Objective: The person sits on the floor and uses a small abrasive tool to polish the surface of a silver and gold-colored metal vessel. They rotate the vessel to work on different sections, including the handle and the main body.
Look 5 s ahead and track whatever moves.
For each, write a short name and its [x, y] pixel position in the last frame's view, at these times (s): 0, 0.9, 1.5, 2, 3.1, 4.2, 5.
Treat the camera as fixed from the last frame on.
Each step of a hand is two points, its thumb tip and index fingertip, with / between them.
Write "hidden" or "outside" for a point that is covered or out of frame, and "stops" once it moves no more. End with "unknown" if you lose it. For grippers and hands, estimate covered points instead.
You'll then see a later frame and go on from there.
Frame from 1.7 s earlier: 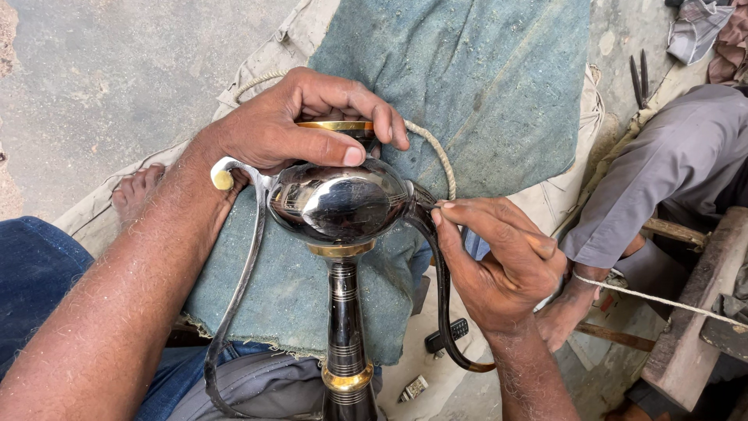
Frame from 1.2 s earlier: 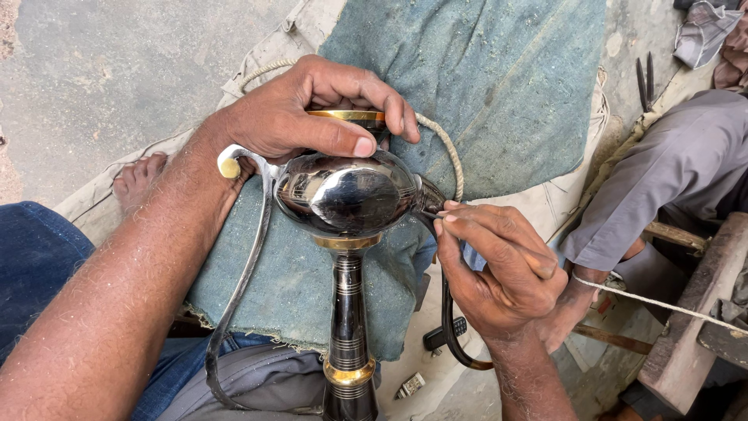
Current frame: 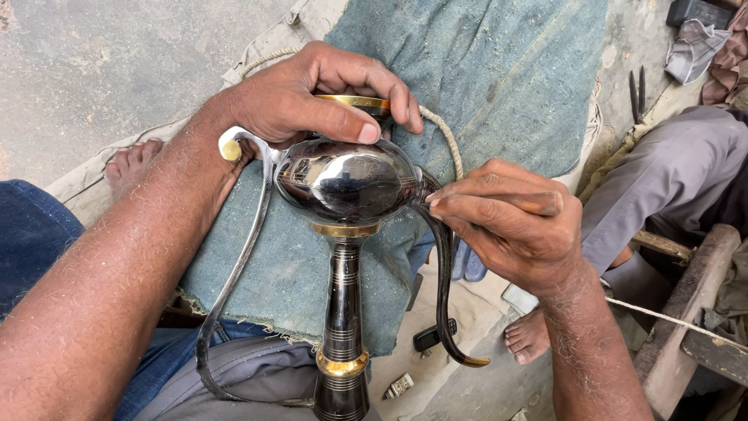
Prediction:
thin metal hand tool: [479, 198] [489, 220] [498, 247] [502, 265] [497, 287] [482, 285] [489, 296]
left hand: [389, 141]/[422, 119] [388, 143]/[418, 122] [375, 147]/[402, 128] [372, 150]/[404, 123] [372, 151]/[398, 128] [353, 148]/[390, 123] [368, 150]/[399, 127]
right hand: [435, 214]/[439, 202] [455, 230]/[456, 219] [463, 257]/[472, 246] [470, 270]/[478, 262] [465, 295]/[479, 287] [467, 284]/[475, 277] [474, 299]/[482, 293]

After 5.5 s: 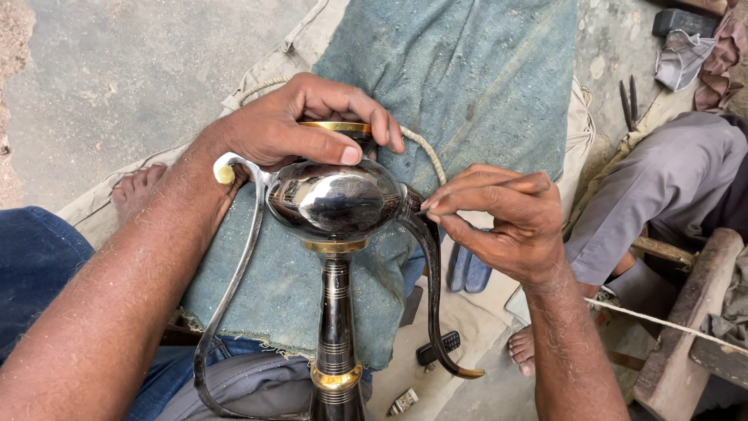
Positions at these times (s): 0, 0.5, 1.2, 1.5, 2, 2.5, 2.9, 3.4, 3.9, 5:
thin metal hand tool: [467, 199] [465, 205] [482, 224] [485, 230] [487, 249] [488, 267] [487, 280] [492, 290] [485, 323] [481, 322]
left hand: [365, 162]/[393, 141] [363, 163]/[392, 143] [360, 165]/[386, 148] [358, 167]/[386, 148] [357, 170]/[386, 148] [354, 171]/[379, 153] [349, 172]/[378, 152] [356, 177]/[387, 151] [344, 172]/[374, 151] [354, 178]/[385, 151]
right hand: [433, 214]/[437, 205] [426, 225]/[431, 211] [448, 240]/[448, 229] [452, 247]/[454, 237] [457, 264]/[464, 254] [457, 278]/[465, 272] [458, 289]/[467, 282] [472, 299]/[481, 296] [464, 324]/[476, 314] [459, 322]/[471, 314]

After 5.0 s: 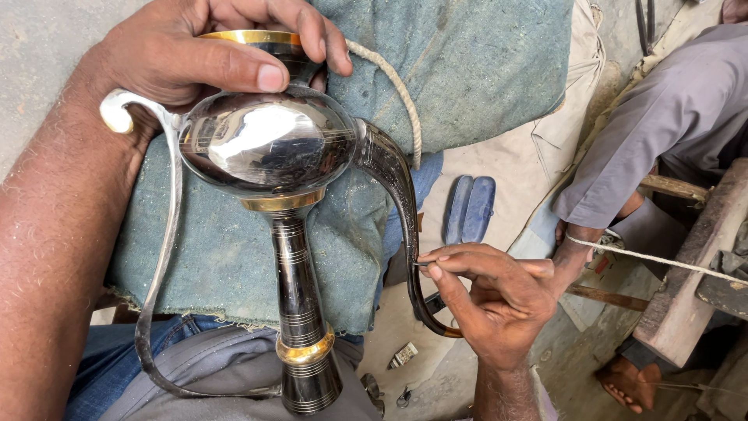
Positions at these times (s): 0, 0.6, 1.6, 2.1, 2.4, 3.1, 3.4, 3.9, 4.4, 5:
silver and gold metal ewer: [275, 170] [273, 171] [265, 163] [211, 167] [153, 233] [182, 269] [175, 278] [187, 313] [152, 268] [142, 273]
thin metal hand tool: [460, 264] [459, 258] [509, 288] [488, 328] [439, 308] [375, 284] [397, 394] [292, 392] [262, 374] [238, 391]
left hand: [283, 95]/[321, 58] [282, 89]/[315, 58] [264, 87]/[303, 58] [160, 60]/[251, 20] [31, 8]/outside outside/[29, 202] [1, 252]/[33, 217] [13, 282]/[40, 251] outside/[0, 210] outside
right hand: [438, 267]/[450, 257] [439, 261]/[450, 254] [487, 280]/[502, 282] [533, 331]/[525, 319] outside [364, 278]/[366, 273] [376, 396]/[390, 396] [258, 386]/[285, 388] [209, 382]/[233, 386] [183, 399]/[218, 394]

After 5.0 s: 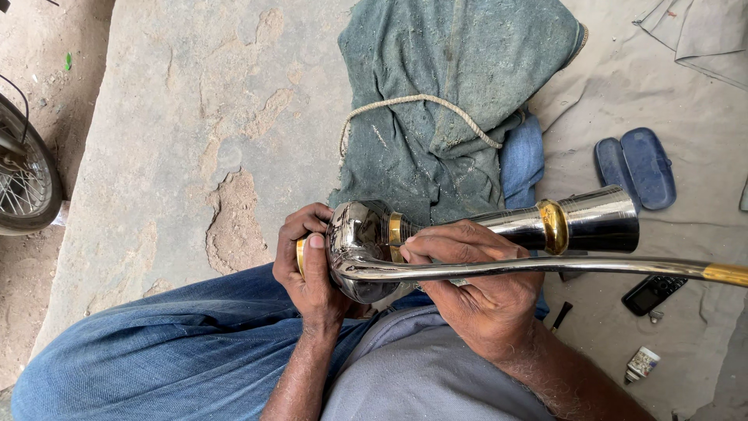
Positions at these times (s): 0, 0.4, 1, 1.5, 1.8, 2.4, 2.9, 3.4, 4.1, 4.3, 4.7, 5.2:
silver and gold metal ewer: [378, 242] [375, 244] [374, 241] [374, 241] [375, 243] [376, 241] [375, 242] [377, 240] [378, 243] [379, 243] [386, 238] [396, 233]
thin metal hand tool: [427, 251] [424, 252] [424, 247] [422, 246] [426, 251] [423, 246] [427, 248] [417, 245] [424, 252] [425, 253] [462, 245] [461, 233]
left hand: [316, 237]/[324, 226] [313, 237]/[322, 226] [314, 235]/[321, 225] [315, 237]/[323, 227] [315, 240]/[323, 229] [317, 237]/[322, 226] [317, 237]/[322, 228] [319, 239]/[324, 227] [319, 240]/[325, 228] [320, 239]/[324, 228] [324, 234]/[330, 224] [335, 227]/[339, 220]
right hand: [406, 264]/[415, 244] [406, 270]/[417, 266] [409, 261]/[415, 253] [403, 258]/[415, 244] [409, 267]/[418, 261] [403, 258]/[416, 241] [407, 270]/[422, 254] [399, 258]/[412, 238] [408, 266]/[424, 264] [406, 271]/[421, 266] [439, 264]/[456, 248] [449, 240]/[453, 232]

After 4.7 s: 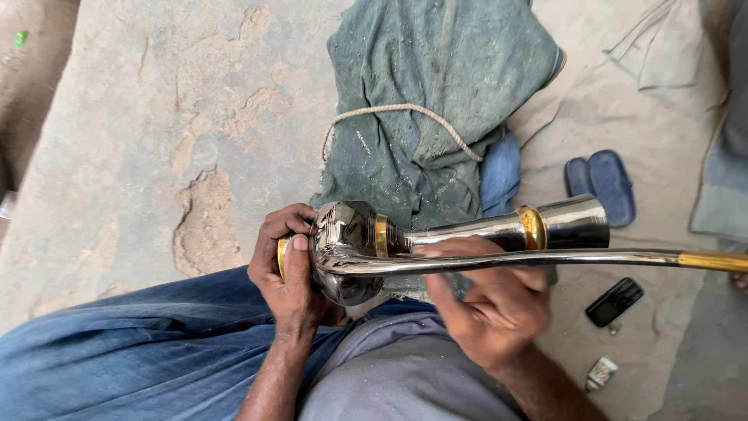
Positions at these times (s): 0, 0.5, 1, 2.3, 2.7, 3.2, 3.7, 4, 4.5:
silver and gold metal ewer: [365, 244] [376, 240] [374, 246] [376, 250] [376, 249] [377, 249] [380, 250] [381, 249] [384, 245]
thin metal hand tool: [442, 254] [440, 242] [433, 250] [438, 261] [439, 252] [441, 263] [444, 248] [447, 262] [458, 252]
left hand: [301, 238]/[308, 228] [313, 231]/[318, 224] [312, 239]/[318, 229] [314, 240]/[316, 230] [313, 240]/[318, 230] [313, 239]/[319, 229] [316, 239]/[319, 230] [317, 237]/[323, 229] [318, 234]/[325, 226]
right hand: [417, 273]/[435, 257] [429, 249]/[433, 241] [417, 257]/[428, 240] [422, 271]/[430, 263] [425, 258]/[433, 245] [432, 273]/[433, 266] [433, 258]/[437, 240] [440, 276]/[445, 262] [448, 268]/[453, 251]

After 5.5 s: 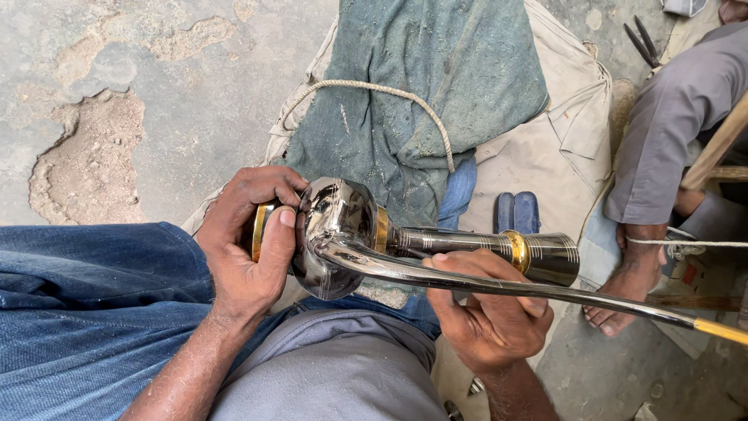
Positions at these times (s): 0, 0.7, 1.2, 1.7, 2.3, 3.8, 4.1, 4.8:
thin metal hand tool: [442, 262] [447, 261] [450, 265] [460, 260] [464, 260] [476, 257] [477, 262] [532, 275]
right hand: [431, 266]/[442, 256] [435, 270]/[447, 262] [433, 275]/[450, 266] [447, 263]/[459, 260] [454, 268]/[467, 259] [461, 258]/[476, 250] [464, 265]/[481, 254] [515, 276]/[534, 266]

